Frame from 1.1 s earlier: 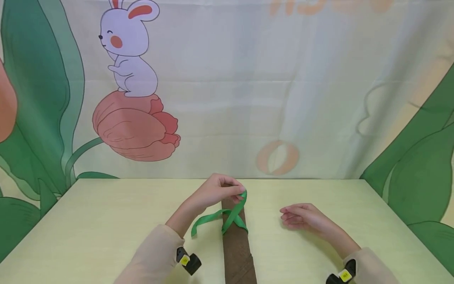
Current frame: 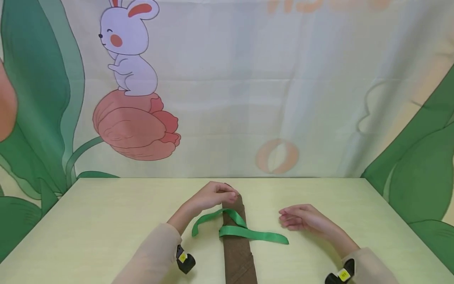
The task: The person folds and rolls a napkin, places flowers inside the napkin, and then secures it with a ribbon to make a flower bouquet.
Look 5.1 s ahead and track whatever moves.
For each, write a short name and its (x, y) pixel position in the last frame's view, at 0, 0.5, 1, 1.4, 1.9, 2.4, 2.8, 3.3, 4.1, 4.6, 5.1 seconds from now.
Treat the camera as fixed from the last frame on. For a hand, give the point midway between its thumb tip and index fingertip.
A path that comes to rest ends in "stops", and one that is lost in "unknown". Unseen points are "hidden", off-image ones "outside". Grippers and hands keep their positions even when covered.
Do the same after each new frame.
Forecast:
green satin ribbon: (237, 231) (237, 231) (236, 236) (237, 238) (234, 226) (232, 230) (230, 229) (227, 223) (227, 216) stops
left hand: (236, 192) (225, 202) (226, 209) (223, 212) (214, 212) (205, 212) (200, 214) (200, 215) (211, 211) stops
right hand: (278, 207) (251, 216) (249, 229) (256, 236) (254, 225) (262, 222) (256, 208) (239, 196) (232, 188) (229, 189) (232, 193)

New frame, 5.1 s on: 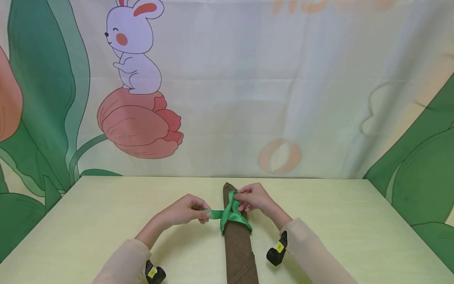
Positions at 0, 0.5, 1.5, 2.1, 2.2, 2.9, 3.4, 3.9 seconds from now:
right hand: (234, 192) (232, 202) (237, 207) (240, 208) (242, 207) (254, 225) (250, 228) unknown

